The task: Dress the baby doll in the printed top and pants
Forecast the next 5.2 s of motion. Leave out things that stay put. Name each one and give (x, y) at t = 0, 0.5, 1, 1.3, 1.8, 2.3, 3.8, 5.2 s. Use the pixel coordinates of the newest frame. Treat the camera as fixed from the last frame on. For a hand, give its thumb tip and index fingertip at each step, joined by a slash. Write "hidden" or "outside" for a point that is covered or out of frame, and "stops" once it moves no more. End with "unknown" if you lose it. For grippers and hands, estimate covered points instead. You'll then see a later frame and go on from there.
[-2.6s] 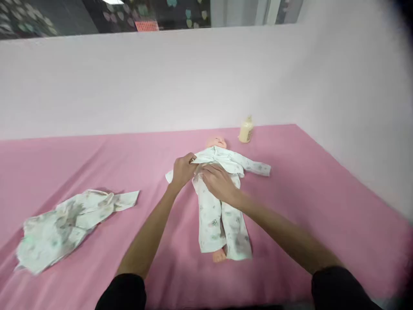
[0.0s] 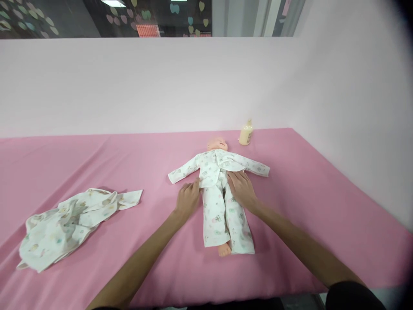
left hand: (196, 189)/(200, 182) (214, 190)/(205, 197) (210, 189)/(205, 188) (205, 176)/(207, 175) (219, 169)/(220, 163) (221, 158)/(222, 160) (201, 186)/(203, 181) (205, 259)/(210, 247)
right hand: (229, 177)/(224, 171) (230, 179)/(236, 176) (229, 169)/(226, 171) (226, 170)/(227, 167) (229, 169)/(230, 168) (226, 168)/(220, 169) (243, 184)/(244, 183) (253, 253)/(246, 243)

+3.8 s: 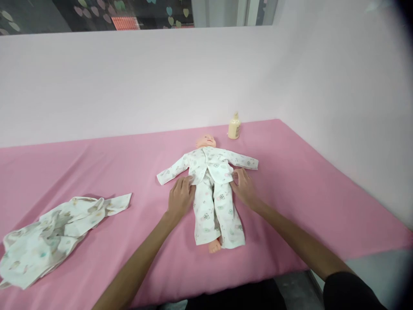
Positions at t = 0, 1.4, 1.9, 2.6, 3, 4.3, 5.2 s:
printed baby pants: (216, 208) (213, 210) (214, 211) (214, 211) (215, 216) stops
left hand: (190, 184)/(192, 179) (196, 255)/(200, 243) (204, 260)/(210, 245) (200, 256)/(204, 243) (203, 190)/(203, 180) (202, 186)/(204, 190) (205, 163)/(207, 169)
right hand: (232, 178)/(233, 177) (243, 243)/(235, 234) (230, 249)/(225, 236) (224, 264)/(223, 253) (232, 180)/(222, 176) (214, 189)/(215, 193) (211, 158)/(208, 158)

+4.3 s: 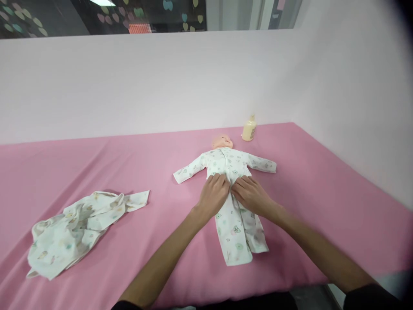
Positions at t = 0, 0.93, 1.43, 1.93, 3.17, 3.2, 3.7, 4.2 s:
left hand: (224, 185)/(226, 190) (228, 162)/(228, 168) (226, 165)/(226, 164) (226, 166)/(227, 165) (221, 149)/(225, 151) (221, 149)/(225, 151) (223, 149)/(224, 152) (218, 149)/(218, 149)
right hand: (236, 188)/(237, 193) (232, 158)/(228, 158) (222, 150)/(220, 148) (224, 150)/(220, 148) (228, 147)/(229, 150) (228, 147)/(229, 151) (228, 148)/(227, 151) (235, 144)/(236, 148)

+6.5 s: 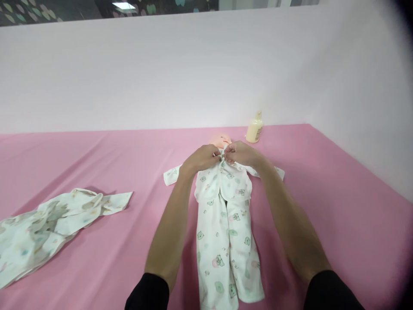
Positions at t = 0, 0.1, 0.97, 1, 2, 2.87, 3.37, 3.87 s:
printed baby top: (223, 178) (223, 178) (222, 177) (222, 177) (220, 180) (221, 179) (221, 177) (225, 166)
left hand: (219, 159)/(219, 163) (218, 158)/(219, 162) (214, 161)/(218, 152) (214, 162)/(219, 154) (218, 170)/(216, 176) (217, 171)/(214, 174) (211, 168)/(206, 170) (180, 163)/(180, 159)
right hand: (229, 159)/(227, 161) (229, 159)/(228, 160) (223, 170)/(228, 173) (223, 170)/(227, 173) (226, 168)/(227, 170) (225, 170)/(227, 172) (234, 162)/(236, 164) (280, 156)/(280, 157)

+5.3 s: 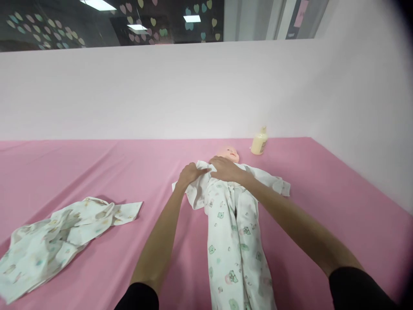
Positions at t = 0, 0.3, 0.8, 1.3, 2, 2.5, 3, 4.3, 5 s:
printed baby top: (230, 178) (228, 178) (228, 178) (199, 188) (198, 187) (199, 189) (199, 189) (258, 183) (263, 176)
left hand: (208, 172)/(199, 173) (205, 168)/(198, 172) (199, 169)/(195, 172) (190, 175)/(186, 177) (192, 171)/(191, 173) (186, 178)/(187, 177) (185, 177)/(186, 177) (193, 163)/(189, 164) (253, 174)/(253, 176)
right hand: (215, 174)/(213, 172) (209, 179)/(207, 176) (208, 181)/(203, 170) (216, 174)/(210, 162) (201, 176)/(197, 171) (207, 169)/(204, 164) (209, 166)/(205, 162) (272, 175)/(280, 174) (293, 168)/(290, 170)

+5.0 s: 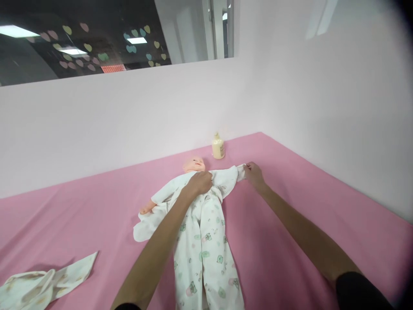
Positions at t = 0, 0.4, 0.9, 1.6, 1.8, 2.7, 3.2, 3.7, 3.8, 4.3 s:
left hand: (211, 183)/(212, 184) (209, 181)/(210, 181) (214, 181)/(216, 178) (212, 178)/(216, 174) (212, 178)/(216, 173) (216, 179)/(218, 178) (214, 177)/(218, 177) (218, 176)/(218, 172) (216, 176)/(219, 171) (218, 176)/(224, 173)
right hand: (245, 166)/(243, 169) (250, 154)/(248, 156) (246, 155)/(248, 157) (250, 156)/(250, 157) (254, 158)/(254, 157) (232, 163)/(234, 171) (237, 161)/(237, 167) (241, 163)/(242, 165) (238, 164)/(239, 167) (233, 166)/(236, 167)

